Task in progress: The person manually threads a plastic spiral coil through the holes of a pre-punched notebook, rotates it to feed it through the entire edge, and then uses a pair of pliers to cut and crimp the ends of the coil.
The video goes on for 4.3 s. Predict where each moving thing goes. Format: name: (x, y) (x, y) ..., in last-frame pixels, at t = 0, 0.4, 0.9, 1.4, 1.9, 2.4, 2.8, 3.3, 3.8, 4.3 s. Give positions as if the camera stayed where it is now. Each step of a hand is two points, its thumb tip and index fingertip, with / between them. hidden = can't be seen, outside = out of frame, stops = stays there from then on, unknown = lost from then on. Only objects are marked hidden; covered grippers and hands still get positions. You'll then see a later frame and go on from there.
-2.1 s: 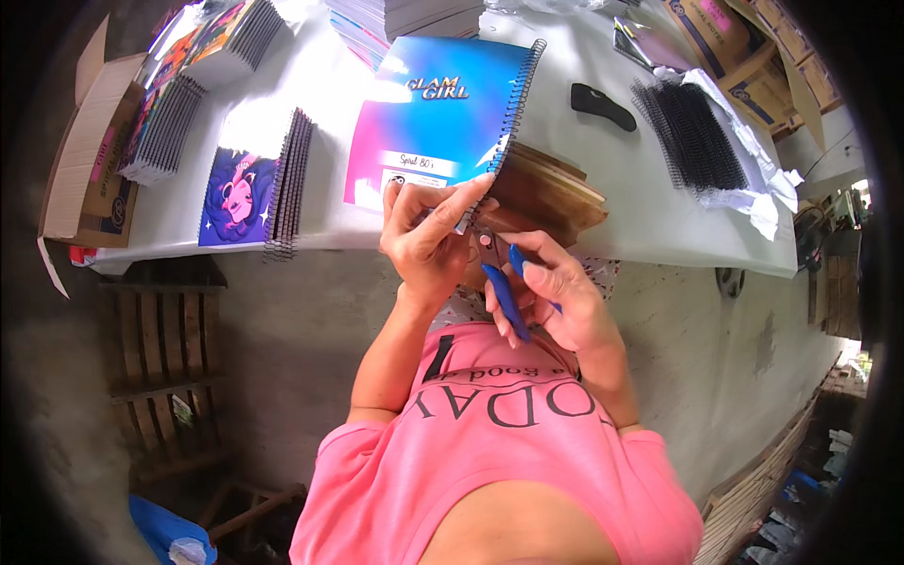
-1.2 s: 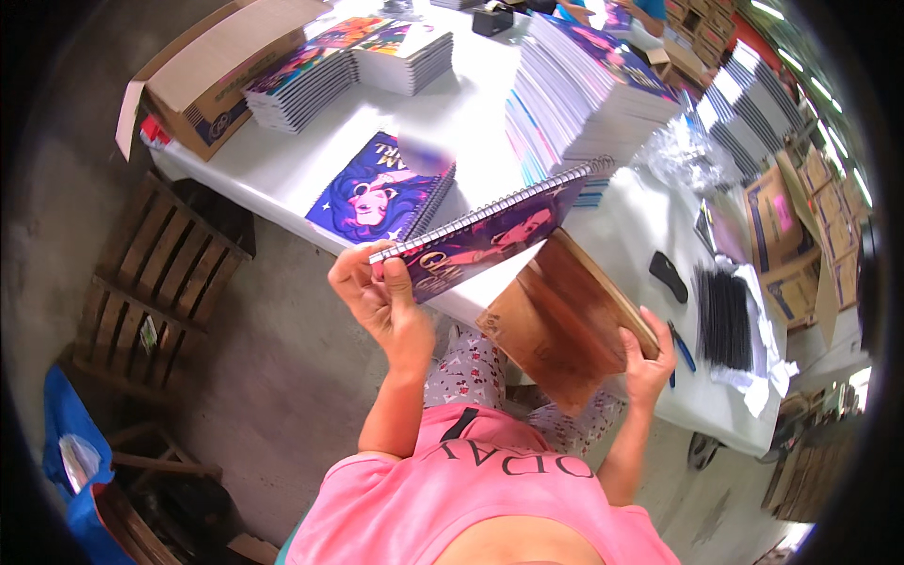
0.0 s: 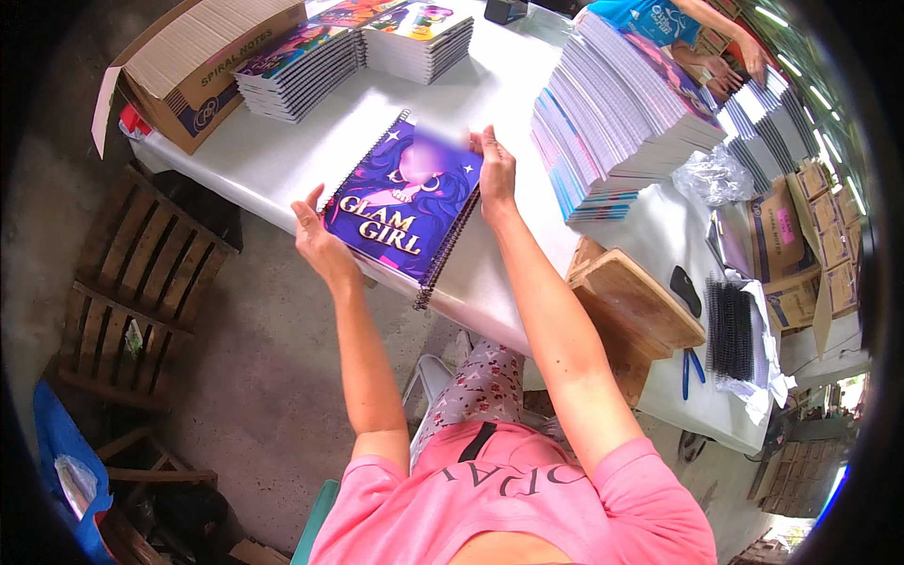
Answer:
Glam Girl notebook: (405, 195) (402, 198) (425, 197) stops
Glam Girl notebook: (670, 73) (670, 73) (670, 73) (704, 82) (697, 297) (633, 374) (666, 322) (692, 246) (664, 285) (675, 308)
wooden binding stand: (629, 318) (629, 318) (629, 318) (628, 329) (621, 377) (621, 377) (621, 377) (621, 377) (628, 335) (621, 349)
left hand: (291, 204)/(315, 186) (288, 212)/(322, 196) (575, 413)/(603, 367) (589, 386)/(601, 352) (611, 337)/(610, 329) (587, 362)/(586, 348) (555, 304)/(566, 280) (583, 244)/(579, 220) (537, 280)/(547, 253) (652, 301)/(666, 257)
right hand: (489, 125)/(465, 137) (491, 132)/(463, 149) (771, 123)/(768, 123) (722, 106)/(742, 108) (664, 364)/(682, 350) (639, 384)/(651, 372) (649, 365)/(670, 343) (697, 285)/(713, 268) (657, 337)/(674, 309) (710, 324)/(719, 305)

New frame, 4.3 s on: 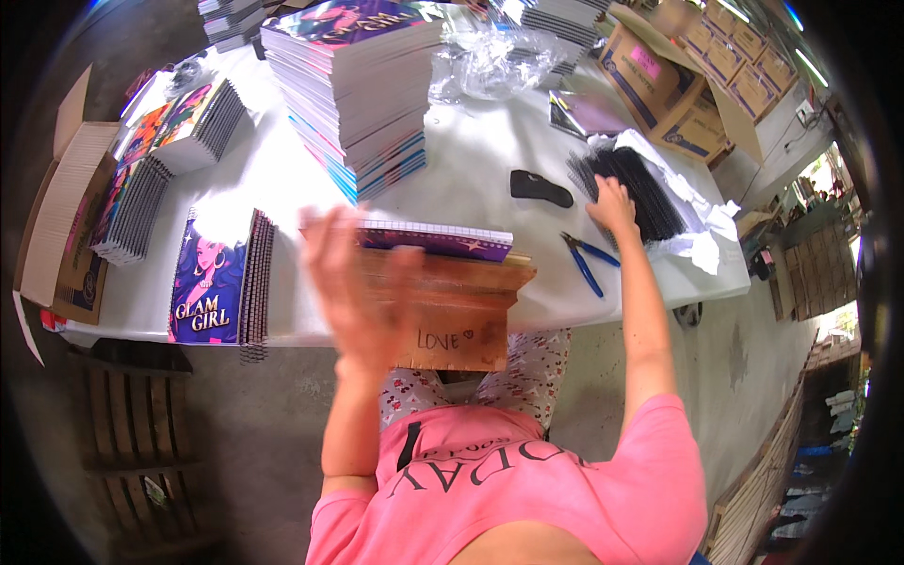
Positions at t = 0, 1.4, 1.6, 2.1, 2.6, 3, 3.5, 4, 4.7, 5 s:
Glam Girl notebook: (431, 240) (368, 241) (363, 240) (439, 272) (438, 283) (444, 275) (431, 266) (423, 249) (436, 260) (429, 250)
wooden binding stand: (449, 304) (449, 304) (449, 304) (436, 310) (427, 323) (440, 323) stops
black rubber pad: (541, 188) (541, 188) (541, 188) (539, 186) (541, 290) (558, 314) (484, 238) (502, 254) (436, 230) (429, 183)
black spiral coil: (593, 181) (543, 249) (524, 250) (543, 269) (544, 275) (545, 279) (545, 286) (487, 270) (477, 259) (455, 242)
left hand: (407, 248)/(357, 208) (510, 257)/(469, 241) (511, 265)/(460, 226) (484, 283)/(445, 267) (487, 295)/(442, 276) (489, 295)/(444, 276) (489, 290)/(436, 215) (453, 264)/(390, 228) (429, 253)/(362, 223) (419, 248)/(348, 212)
right hand: (599, 200)/(600, 176) (539, 258)/(524, 242) (534, 263)/(520, 244) (560, 193)/(538, 169) (536, 279)/(515, 270) (552, 296)/(539, 300) (511, 250)/(494, 246) (507, 255)/(493, 252) (447, 211)/(420, 194) (443, 199)/(404, 179)

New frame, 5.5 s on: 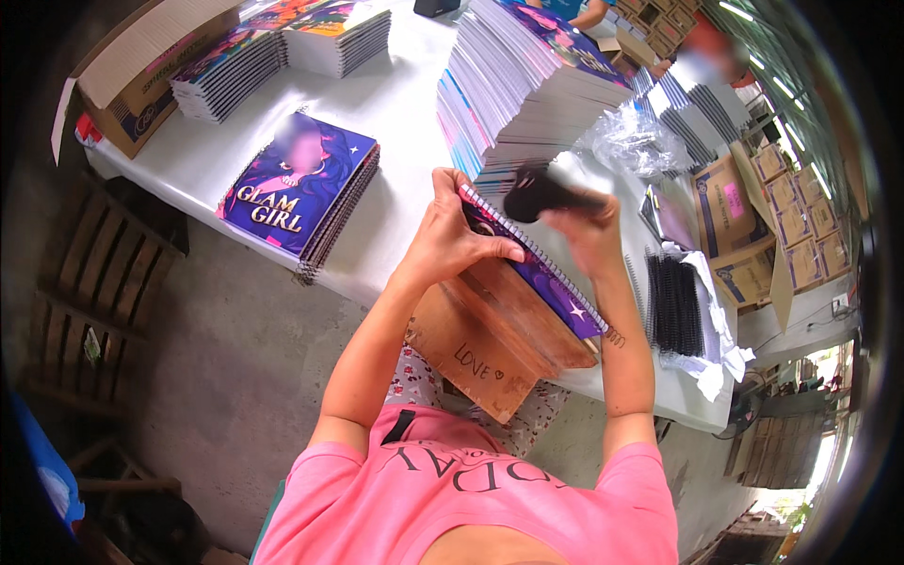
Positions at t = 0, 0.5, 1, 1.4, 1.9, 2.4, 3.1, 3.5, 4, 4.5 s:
Glam Girl notebook: (534, 266) (512, 228) (478, 264) (494, 245) (498, 239) (518, 237) (482, 185) (298, 111) (278, 200) (319, 185)
blue-handled pliers: (650, 323) (650, 323) (628, 334) (666, 365) (585, 366) (539, 366) (617, 343) stops
black rubber pad: (544, 195) (564, 236) stops
black spiral coil: (541, 260) (517, 200) (522, 295) (528, 280) (534, 276) (545, 267) (474, 125) (259, 83) (358, 221) (377, 224)
left hand: (522, 251)/(462, 188) (439, 131)/(436, 138) (498, 320)/(528, 307) (521, 305)/(537, 282) (507, 311)/(538, 285) (517, 300)/(541, 283) (339, 190)/(343, 163) (195, 208)/(186, 168) (208, 218)/(221, 195) (238, 198)/(242, 186)
right hand: (529, 225)/(510, 194) (602, 315)/(627, 279) (607, 347)/(622, 341) (609, 368)/(637, 344) (532, 373)/(552, 336) (532, 379)/(525, 342) (660, 245)/(652, 187) (430, 25)/(423, 15) (225, 183)/(192, 147) (362, 138)/(354, 124)

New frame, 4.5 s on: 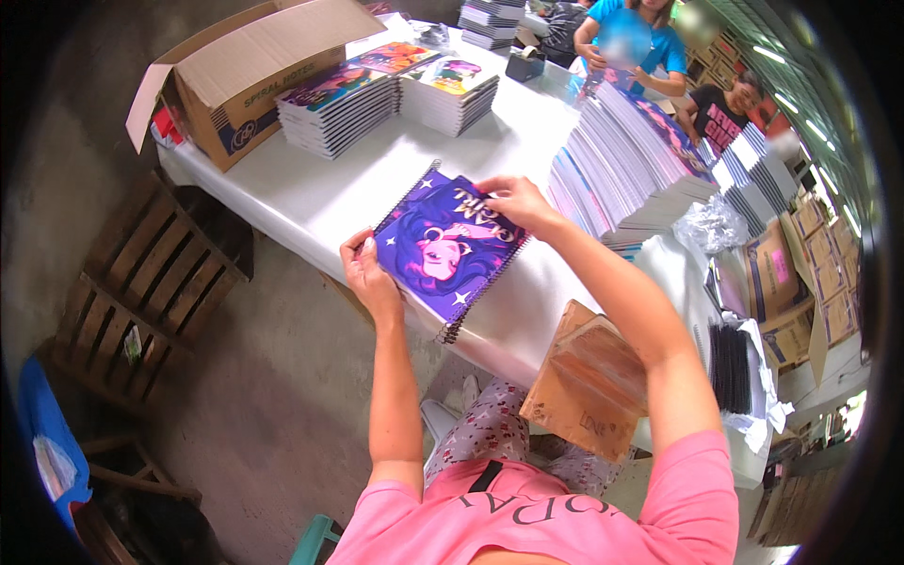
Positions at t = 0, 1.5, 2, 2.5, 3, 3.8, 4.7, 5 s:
Glam Girl notebook: (667, 134) (666, 129) (633, 284) (596, 397) (634, 350) (622, 321) (605, 312) (610, 310)
wooden binding stand: (590, 381) (602, 367) (671, 368) (671, 368) (671, 368) (603, 379) (584, 376) (584, 376)
black spiral coil: (487, 287) (496, 270) stops
left hand: (366, 243)/(370, 231) (603, 440)/(622, 411) (580, 313)/(580, 292) (569, 374)/(576, 363) (552, 352)/(555, 330) (540, 314)/(550, 284) (664, 362)/(657, 343) (669, 358)/(660, 342)
right hand: (488, 204)/(477, 188) (702, 167)/(697, 153) (601, 385)/(616, 342) (614, 416)/(631, 401) (663, 394)/(681, 375) (660, 366)/(668, 353) (711, 350)/(710, 335) (696, 357)/(696, 343)

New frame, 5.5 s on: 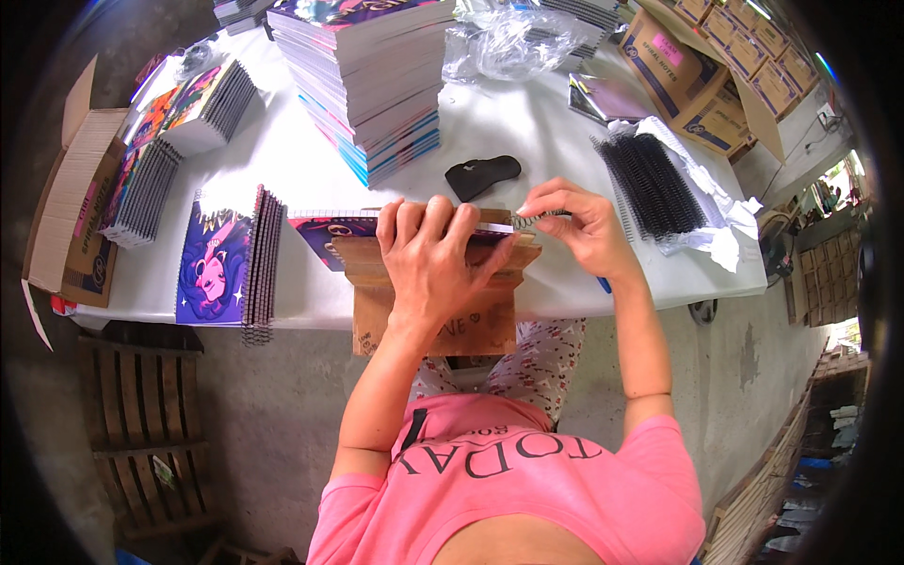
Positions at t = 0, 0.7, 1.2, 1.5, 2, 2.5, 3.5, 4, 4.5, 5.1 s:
Glam Girl notebook: (370, 226) (371, 225) (401, 229) (412, 252) (413, 241) (409, 233) (426, 220) (434, 224) (433, 227) (260, 120)
blue-handled pliers: (603, 282) (603, 282) (603, 282) (603, 282) (603, 282) (603, 282) (603, 282) (603, 282) (593, 254) (587, 239)
wooden binding stand: (435, 287) (435, 287) (435, 287) (435, 287) (439, 304) (427, 303) (446, 296) stops
black rubber pad: (482, 175) (482, 175) (482, 175) (480, 175) (559, 286) (499, 218) (434, 189) (441, 145) (355, 190) (510, 176)
black spiral coil: (551, 216) (546, 228) (517, 235) (532, 271) (535, 266) (540, 259) (461, 217) (454, 217) (438, 212) (266, 77)
left hand: (502, 238)/(468, 218) (495, 232)/(479, 194) (482, 241)/(447, 229) (466, 271)/(434, 244) (482, 267)/(441, 243) (497, 254)/(448, 169) (438, 232)/(372, 194) (424, 215)/(342, 170) (404, 211)/(333, 187) (117, 213)/(143, 189)
right hand: (538, 225)/(524, 212) (550, 228)/(526, 222) (521, 244)/(512, 236) (498, 179)/(474, 156) (541, 261)/(519, 254) (513, 222)/(492, 213) (473, 191)/(445, 185) (456, 166)/(426, 143) (396, 180)/(353, 173) (577, 250)/(589, 213)

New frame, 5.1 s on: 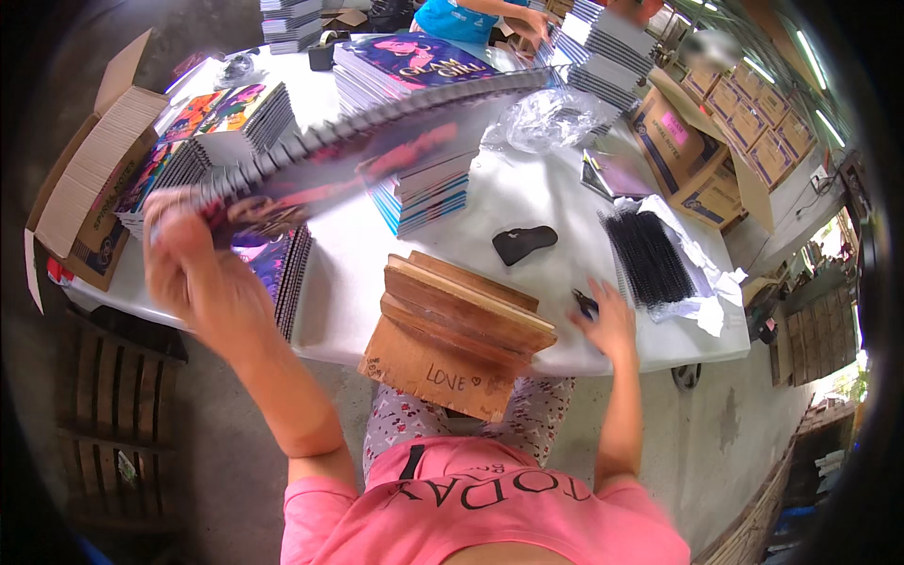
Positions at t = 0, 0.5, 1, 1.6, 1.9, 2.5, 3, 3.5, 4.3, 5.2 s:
Glam Girl notebook: (353, 158) (430, 266) (431, 263) (403, 239) (311, 282) (225, 262) (250, 276) (252, 276) (240, 275) (240, 275)
Glam Girl notebook: (417, 59) (417, 59) (417, 59) (417, 59) (417, 59) (417, 59) (417, 59) (417, 59) (419, 60) (423, 256)
blue-handled pliers: (586, 304) (607, 333) (516, 387) (591, 319) (579, 316) stops
wooden binding stand: (455, 336) (455, 336) (455, 336) (455, 336) (455, 336) (455, 336) (455, 336) (455, 336) (453, 333) (467, 354)
black spiral coil: (367, 120) (497, 273) (500, 271) (403, 243) (297, 253) (172, 256) (213, 262) (215, 262) (204, 267) (204, 267)
left hand: (194, 200)/(215, 185) (478, 339)/(482, 315) (454, 354)/(479, 319) (347, 322)/(330, 310) (236, 365)/(237, 334) (167, 323)/(172, 314) (173, 306)/(196, 289) (176, 310)/(199, 287) (474, 415)/(481, 370) (374, 332)/(349, 305)
right hand: (577, 313)/(590, 281) (595, 332)/(613, 298) (502, 391)/(496, 362) (584, 318)/(593, 294) (587, 266)/(606, 228) (251, 217)/(255, 185) (291, 200)/(290, 198) (300, 201)/(293, 206) (466, 64)/(487, 71) (482, 332)/(512, 292)

